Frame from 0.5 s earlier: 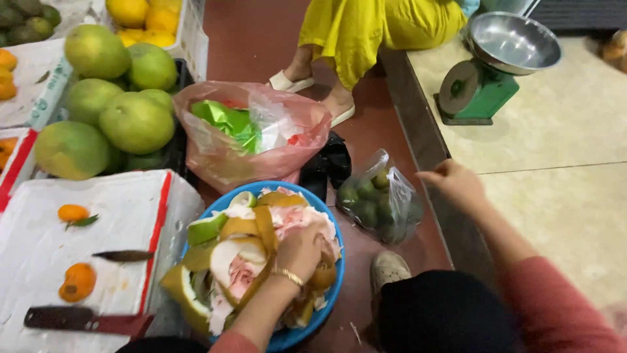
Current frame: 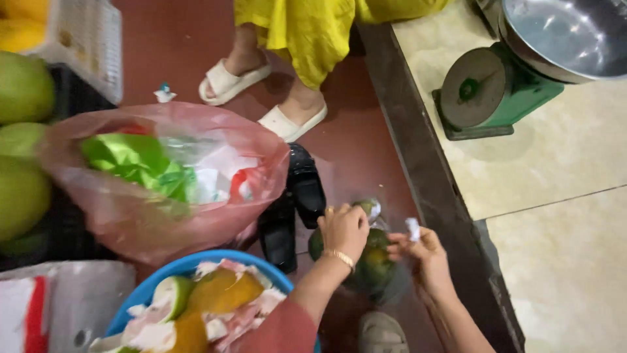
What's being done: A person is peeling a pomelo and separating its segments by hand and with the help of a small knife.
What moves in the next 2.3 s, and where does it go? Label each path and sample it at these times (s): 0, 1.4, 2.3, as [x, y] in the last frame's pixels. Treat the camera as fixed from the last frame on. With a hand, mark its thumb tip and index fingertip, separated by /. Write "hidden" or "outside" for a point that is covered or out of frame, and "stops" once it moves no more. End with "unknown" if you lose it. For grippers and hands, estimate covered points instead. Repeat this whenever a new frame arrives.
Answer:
clear plastic bag of green fruit: [370, 257] outside outside
left hand: [363, 223]/[360, 226] [188, 246]/[177, 219] [189, 275]/[195, 243]
right hand: [401, 241]/[405, 233] outside outside

